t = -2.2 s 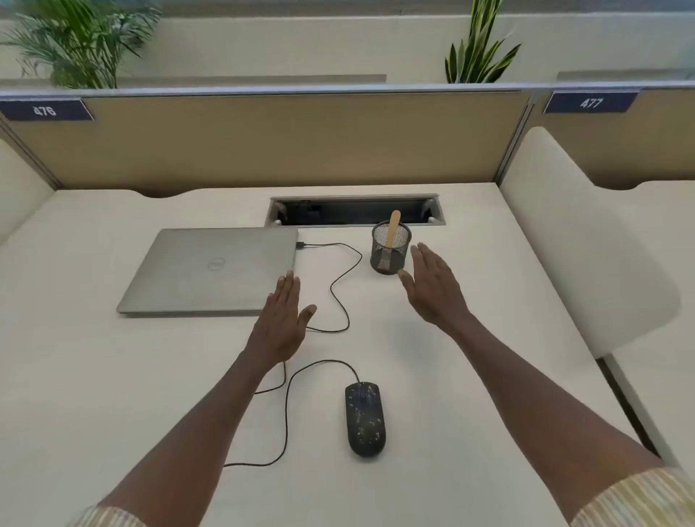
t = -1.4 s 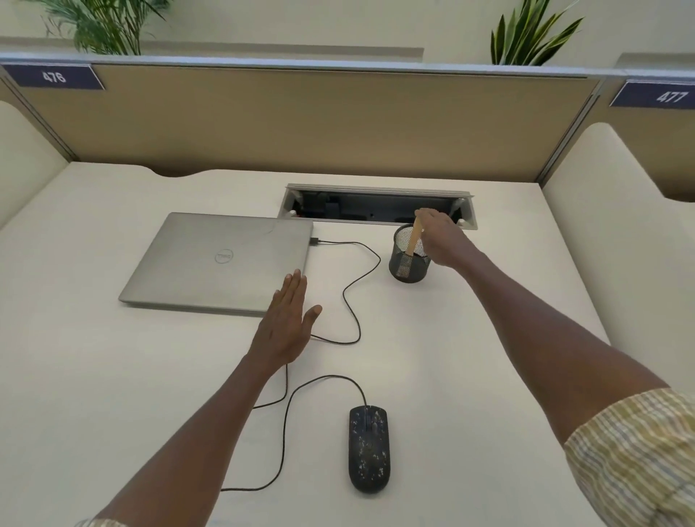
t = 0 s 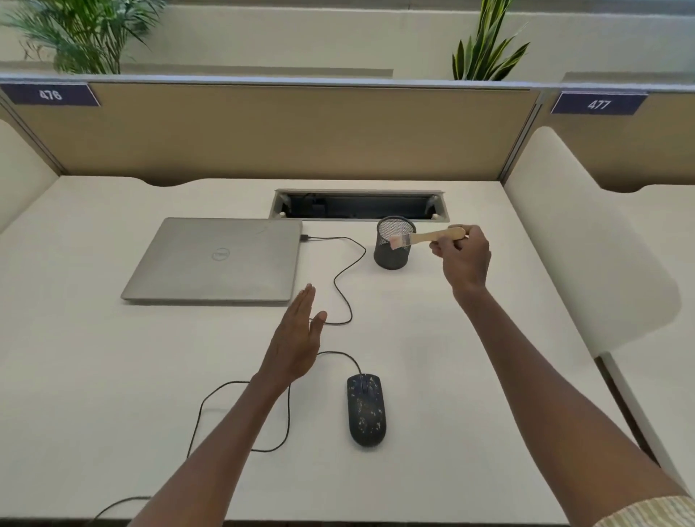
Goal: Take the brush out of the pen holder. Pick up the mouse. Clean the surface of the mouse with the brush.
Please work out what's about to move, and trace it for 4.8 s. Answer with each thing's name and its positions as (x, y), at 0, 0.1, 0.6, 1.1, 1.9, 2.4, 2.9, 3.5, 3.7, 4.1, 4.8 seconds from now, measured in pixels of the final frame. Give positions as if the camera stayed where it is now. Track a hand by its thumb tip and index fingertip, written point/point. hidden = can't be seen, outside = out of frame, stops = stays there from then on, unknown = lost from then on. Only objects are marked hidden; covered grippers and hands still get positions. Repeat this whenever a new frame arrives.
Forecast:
small wooden-handled brush: (426, 237) (422, 248) (411, 273) (421, 291) (425, 301) (431, 316) (422, 369) (364, 443) (301, 491) outside outside
black wired mouse: (366, 410) (366, 410) (366, 410) (366, 410) (365, 407) (360, 407) (353, 460) outside outside outside outside
left hand: (321, 313)/(313, 288) (327, 325)/(322, 307) (370, 464)/(339, 366) (374, 457)/(342, 364) (374, 451)/(351, 370) (369, 457)/(349, 372) (368, 525)/(340, 416) outside/(286, 476) outside/(241, 507) outside outside
right hand: (446, 236)/(450, 233) (440, 249)/(444, 245) (431, 273)/(435, 269) (442, 290)/(446, 286) (444, 301)/(448, 295) (453, 315)/(455, 308) (446, 362)/(449, 349) (393, 427)/(396, 405) (334, 475)/(348, 444) outside outside

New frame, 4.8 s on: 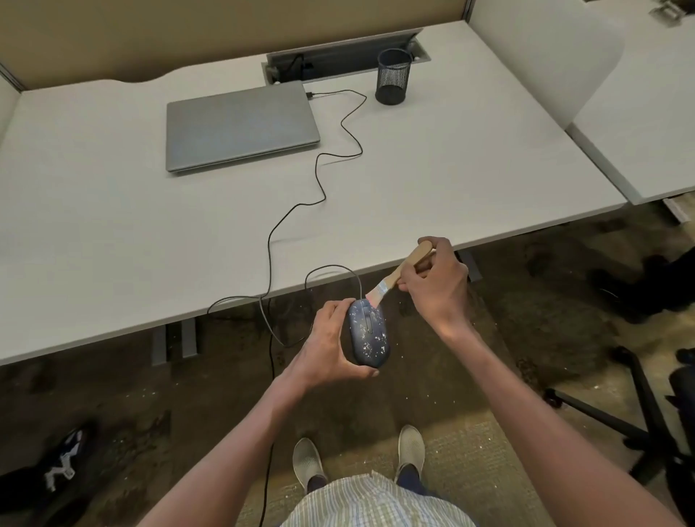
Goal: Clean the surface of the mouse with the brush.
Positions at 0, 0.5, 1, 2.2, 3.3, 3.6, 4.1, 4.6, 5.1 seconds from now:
small wooden-handled brush: (397, 273) (392, 274) (396, 280) (396, 291) (402, 286) (401, 282) (409, 279) (395, 288) (398, 292)
right hand: (406, 262)/(419, 244) (399, 263)/(412, 243) (402, 268)/(415, 247) (401, 278)/(416, 256) (408, 278)/(425, 257) (407, 273)/(424, 250) (415, 269)/(433, 243) (398, 280)/(418, 247) (393, 287)/(411, 247)

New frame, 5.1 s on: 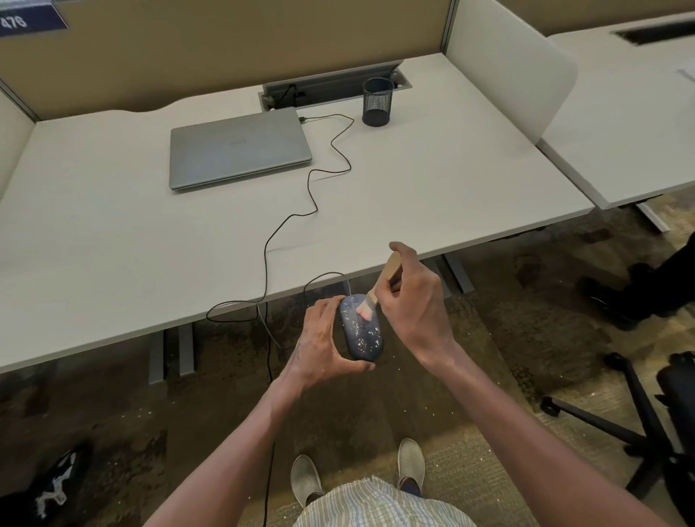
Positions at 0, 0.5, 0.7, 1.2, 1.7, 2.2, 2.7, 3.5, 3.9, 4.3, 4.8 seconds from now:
small wooden-handled brush: (380, 285) (374, 284) (386, 280) (398, 282) (397, 277) (383, 258) (387, 261) (406, 274) (403, 279) (393, 287) (392, 293)
black wired mouse: (361, 327) (361, 324) (360, 323) (357, 321) (356, 320) (361, 321) (357, 319) (354, 313) stops
left hand: (374, 362)/(342, 297) (375, 360)/(343, 294) (374, 359)/(341, 293) (371, 356)/(338, 293) (371, 357)/(337, 290) (373, 358)/(343, 287) (373, 356)/(340, 286) (369, 351)/(333, 283) stops
right hand: (376, 280)/(390, 243) (370, 282)/(374, 238) (384, 275)/(389, 235) (398, 276)/(410, 249) (401, 272)/(416, 251) (392, 245)/(417, 208) (398, 248)/(416, 225) (425, 267)/(423, 254) (417, 273)/(418, 257) (397, 282)/(414, 265) (398, 289)/(415, 272)

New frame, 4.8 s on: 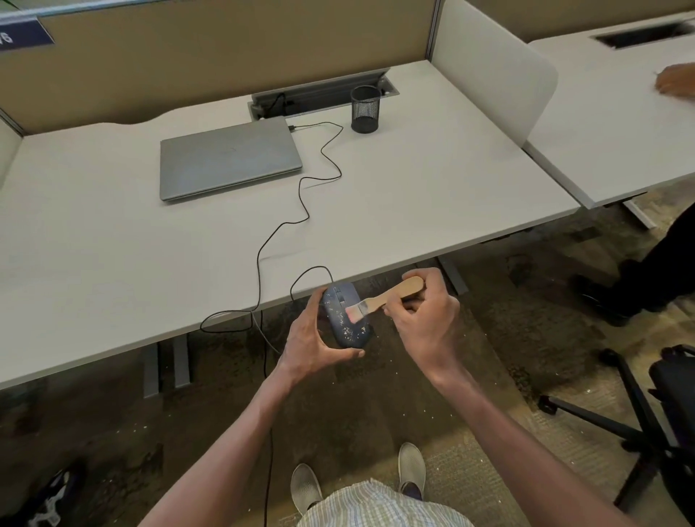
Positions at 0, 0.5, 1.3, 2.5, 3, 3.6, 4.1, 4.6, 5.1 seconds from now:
small wooden-handled brush: (384, 298) (376, 309) (389, 308) (387, 283) (385, 275) (377, 316) (385, 319) (400, 296) (384, 265)
black wired mouse: (346, 315) (344, 313) (337, 312) (340, 310) (341, 307) (337, 302) (335, 302) (340, 308) (348, 320)
left hand: (364, 352)/(324, 287) (361, 349)/(322, 285) (355, 346)/(316, 285) (357, 345)/(320, 281) (357, 342)/(322, 279) (356, 335)/(318, 277) (354, 336)/(317, 278) (356, 347)/(323, 282) (361, 360)/(330, 286)
right hand: (390, 294)/(406, 276) (387, 311)/(376, 303) (410, 311)/(396, 302) (411, 284)/(401, 276) (404, 276)/(393, 265) (398, 312)/(381, 310) (419, 317)/(395, 310) (427, 295)/(417, 282) (411, 260)/(401, 248)

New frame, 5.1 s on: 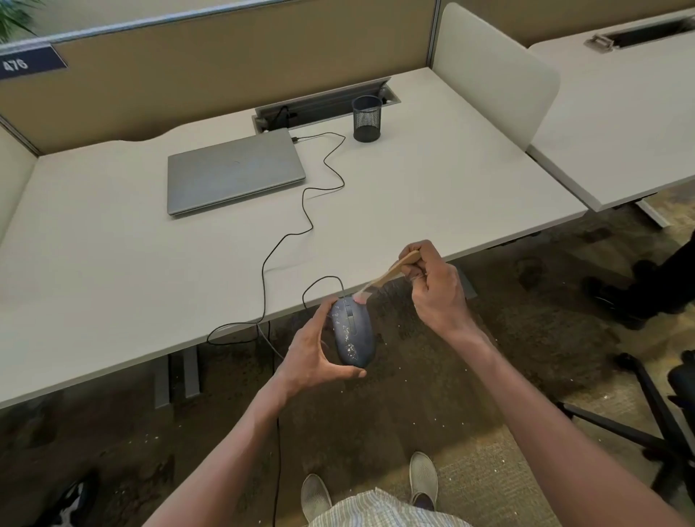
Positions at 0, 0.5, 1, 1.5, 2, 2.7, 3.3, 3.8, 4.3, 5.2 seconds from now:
small wooden-handled brush: (387, 276) (372, 300) (379, 345) (382, 304) (374, 272) (383, 277) (398, 318) (385, 304) (370, 290) (364, 287)
black wired mouse: (352, 331) (349, 332) (332, 317) (344, 327) (352, 331) (351, 324) (343, 316) (352, 324) (360, 331) (360, 323)
left hand: (365, 371)/(334, 298) (363, 369)/(327, 301) (355, 354)/(315, 292) (359, 367)/(325, 296) (366, 370)/(334, 299) (365, 362)/(332, 291) (360, 354)/(327, 287) (367, 364)/(333, 292) (372, 374)/(343, 294) (366, 366)/(341, 309)
right hand: (413, 270)/(403, 258) (389, 294)/(378, 286) (394, 335)/(384, 335) (402, 299)/(395, 289) (388, 266)/(390, 250) (404, 270)/(399, 256) (416, 309)/(407, 298) (392, 299)/(391, 283) (373, 289)/(373, 283) (376, 285)/(375, 278)

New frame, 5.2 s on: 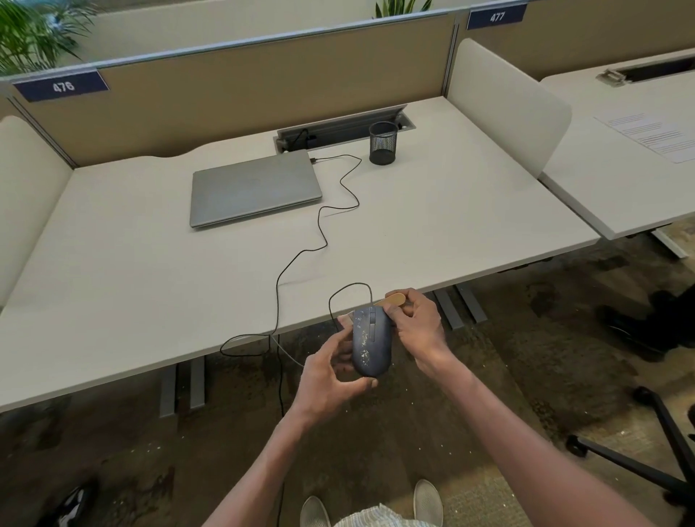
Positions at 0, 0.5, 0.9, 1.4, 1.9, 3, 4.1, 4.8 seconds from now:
small wooden-handled brush: (376, 304) (380, 307) (388, 306) (396, 309) (358, 306) (319, 312) (333, 302) (342, 296)
black wired mouse: (371, 340) (362, 337) (360, 329) (358, 332) (360, 336) (355, 348) stops
left hand: (376, 383)/(353, 325) (382, 368)/(339, 332) (369, 357)/(335, 330) (364, 360)/(333, 326) (366, 363)/(338, 326) (362, 374)/(344, 348) (354, 379)/(327, 338) (355, 383)/(329, 338)
right hand: (388, 304)/(387, 296) (390, 308)/(387, 304) (392, 307)/(390, 303) (410, 301)/(409, 299) (363, 298)/(362, 263) (320, 292)/(309, 261) (337, 283)/(328, 259) (346, 274)/(339, 255)

